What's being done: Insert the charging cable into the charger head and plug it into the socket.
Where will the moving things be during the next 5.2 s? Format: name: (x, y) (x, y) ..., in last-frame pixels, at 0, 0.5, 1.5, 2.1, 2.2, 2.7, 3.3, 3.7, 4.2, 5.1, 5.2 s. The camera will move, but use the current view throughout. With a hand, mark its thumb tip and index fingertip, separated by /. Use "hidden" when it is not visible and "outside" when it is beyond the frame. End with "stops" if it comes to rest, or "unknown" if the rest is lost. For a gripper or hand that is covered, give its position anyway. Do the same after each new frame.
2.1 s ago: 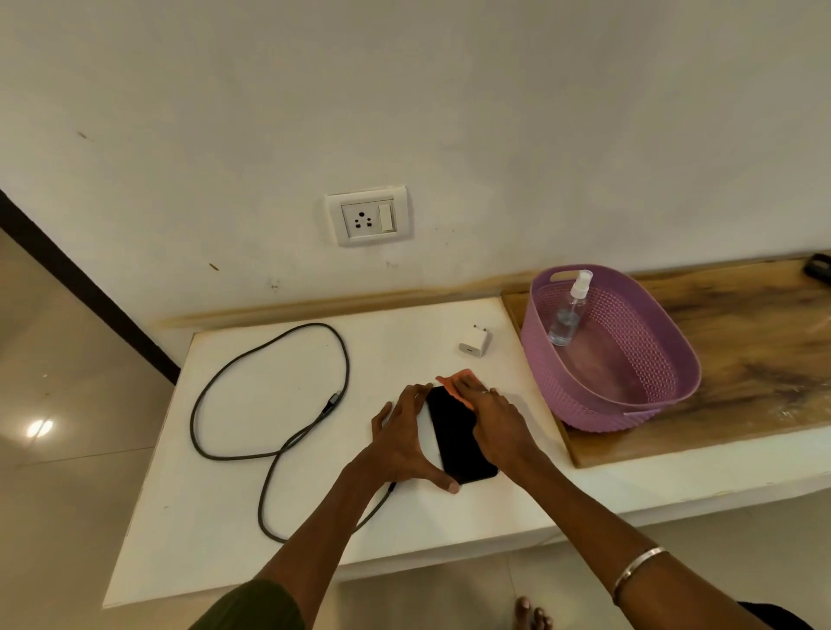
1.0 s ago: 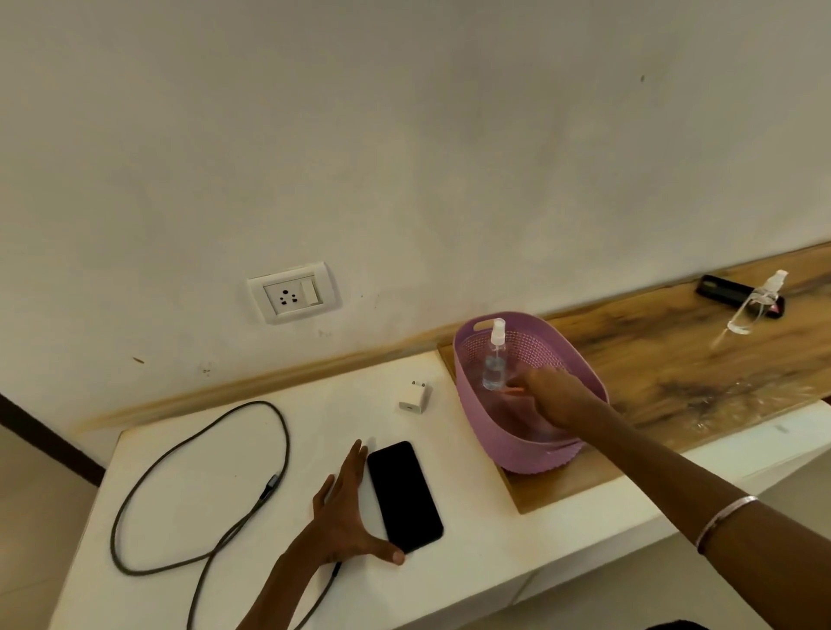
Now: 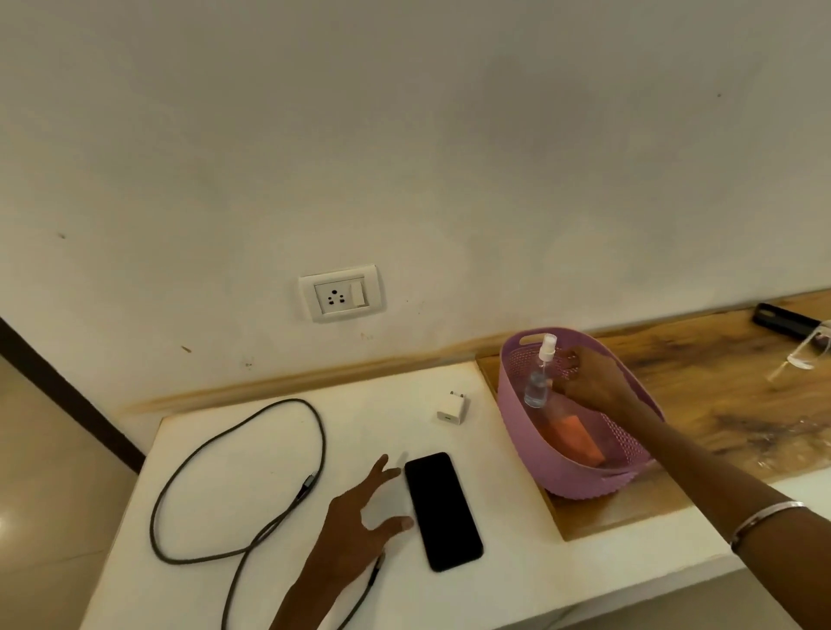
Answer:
white charger head: (452, 408) (452, 408) (444, 400) (384, 365) (377, 368) (367, 345) (404, 343) (407, 323) (401, 313) (405, 312) (409, 315)
dark charging cable: (162, 557) (162, 557) (150, 548) (74, 507) (58, 504) (52, 519) (94, 512) (247, 514) (222, 559) (182, 585) (189, 571)
left hand: (417, 523)/(402, 462) (285, 498)/(287, 491) (267, 456)/(272, 449) (279, 368)/(288, 361) (291, 366)/(301, 359) (301, 329)/(316, 325) (348, 329)/(366, 325) (359, 312)/(349, 314) (350, 314)/(342, 311) (393, 294)/(393, 326) (398, 305)/(396, 327)
right hand: (546, 382)/(561, 359) (527, 358)/(547, 318) (451, 402)/(444, 393) (405, 382)/(366, 341) (403, 384)/(360, 340) (384, 362)/(349, 310) (406, 361)/(379, 312) (395, 342)/(390, 300) (391, 329)/(378, 285) (404, 322)/(391, 292) (415, 323)/(401, 292)

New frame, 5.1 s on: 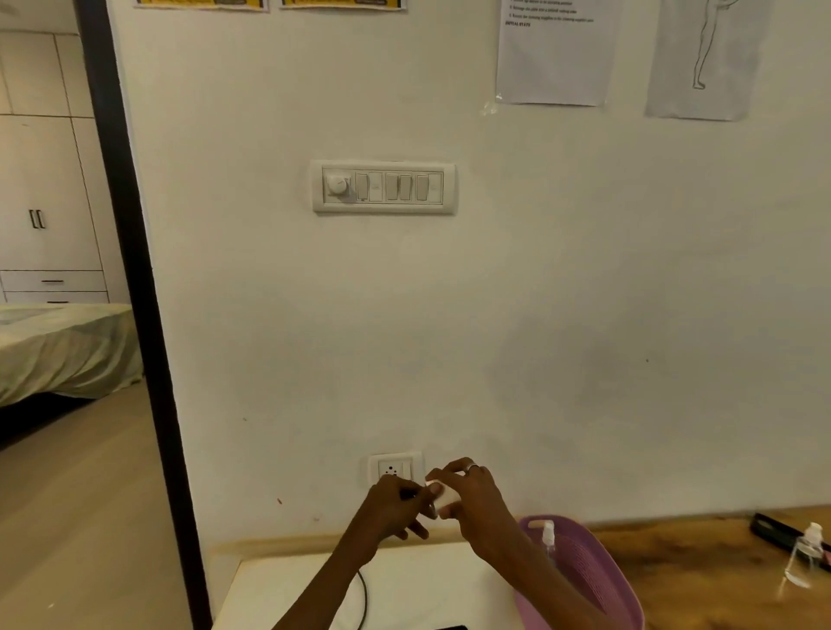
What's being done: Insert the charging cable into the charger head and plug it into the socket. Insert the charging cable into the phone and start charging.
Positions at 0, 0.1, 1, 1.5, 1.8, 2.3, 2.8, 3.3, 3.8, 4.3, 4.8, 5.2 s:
black smartphone: (454, 627) (454, 627) (454, 627) (454, 627) (454, 627) (454, 627) (454, 627) outside outside (449, 599) (448, 553) (440, 559)
white charger head: (444, 496) (446, 498) (388, 497) (392, 485) stops
dark charging cable: (365, 600) (366, 596) (371, 585) (373, 584) (374, 580) (373, 580) (339, 557) (339, 557) (331, 557) (332, 564) (325, 592) (320, 609)
left hand: (439, 486)/(437, 503) (441, 492)/(438, 504) (394, 506)/(393, 516) (397, 491)/(396, 501) (397, 487)/(395, 494) (395, 488)/(396, 489) (392, 536)/(392, 530) outside outside outside (444, 595)/(443, 582) (441, 581)/(440, 570)
right hand: (443, 502)/(436, 482) (449, 502)/(442, 482) (452, 595)/(440, 572) (459, 606)/(449, 588) (458, 617)/(447, 597) (461, 621)/(452, 601) outside/(472, 620) outside outside (450, 598)/(447, 586) (468, 533)/(441, 526) (455, 536)/(433, 530)

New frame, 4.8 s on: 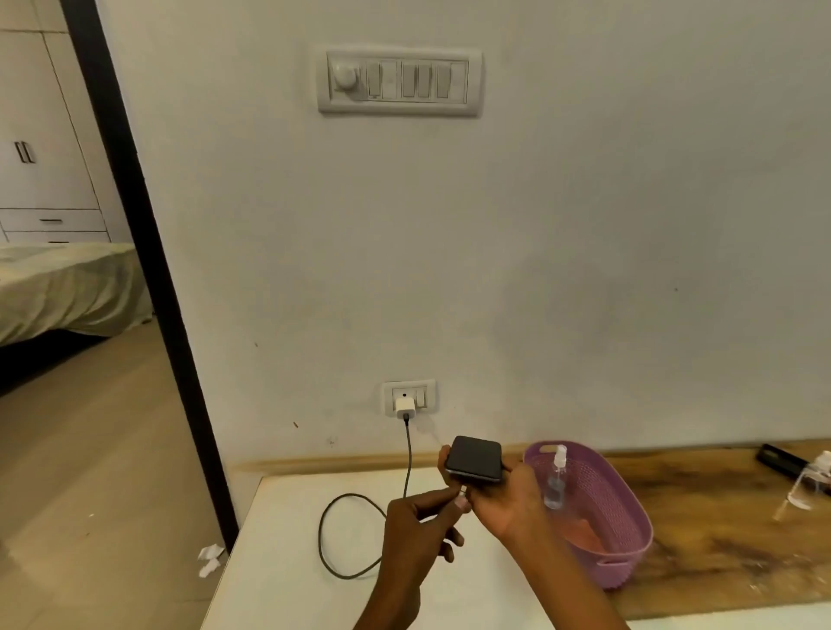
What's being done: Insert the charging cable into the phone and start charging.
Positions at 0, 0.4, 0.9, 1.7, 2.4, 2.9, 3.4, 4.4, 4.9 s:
black smartphone: (474, 460) (467, 464) (461, 446) (459, 435) (481, 482) (461, 528) (458, 544) (457, 556) (457, 556)
dark charging cable: (348, 495) (345, 509) (340, 516) (348, 498) (349, 478) (346, 479) (338, 480) stops
left hand: (465, 502)/(463, 491) (463, 489)/(461, 480) (451, 493)/(432, 472) (456, 494)/(429, 479) (389, 608)/(388, 605) (376, 600)/(398, 593) (378, 581)/(398, 577) (368, 526)/(378, 514) (378, 481)/(388, 470)
right hand: (487, 449)/(459, 443) (475, 451)/(452, 446) (482, 430)/(444, 433) (488, 427)/(446, 423) (494, 473)/(467, 484) (464, 510)/(456, 524) (436, 552)/(473, 530) (452, 493)/(475, 485) (440, 441)/(439, 406)

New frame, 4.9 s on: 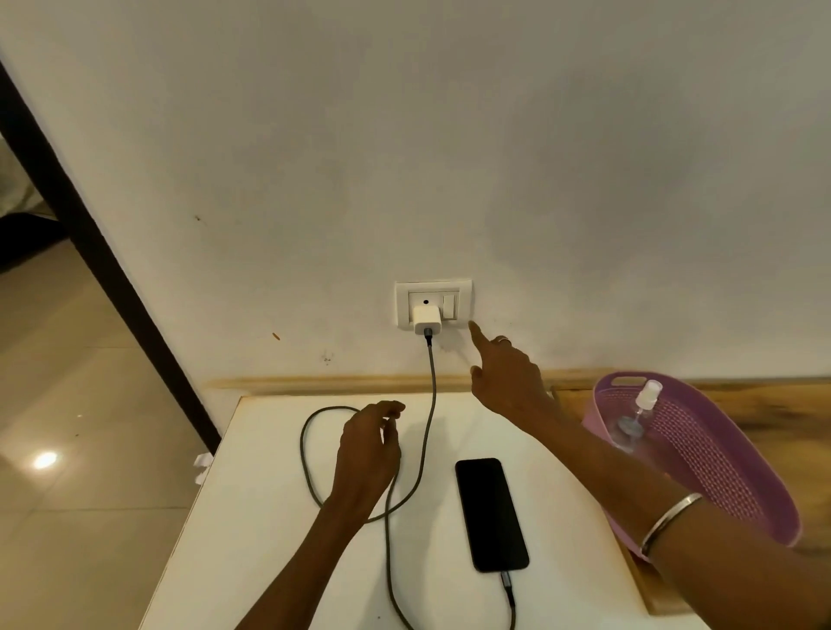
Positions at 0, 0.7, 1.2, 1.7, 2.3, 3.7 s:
dark charging cable: (331, 408) (331, 408) (331, 408) (331, 408) (331, 408) (376, 393)
left hand: (386, 420)/(401, 406) (407, 383)/(402, 350) (408, 395)/(401, 364) (389, 440)/(384, 407) (386, 500)/(391, 491) (395, 485)/(400, 474)
right hand: (475, 368)/(476, 320) (462, 373)/(454, 317) (478, 381)/(464, 322) (521, 424)/(517, 379) (527, 516)/(535, 480) (479, 516)/(496, 482)

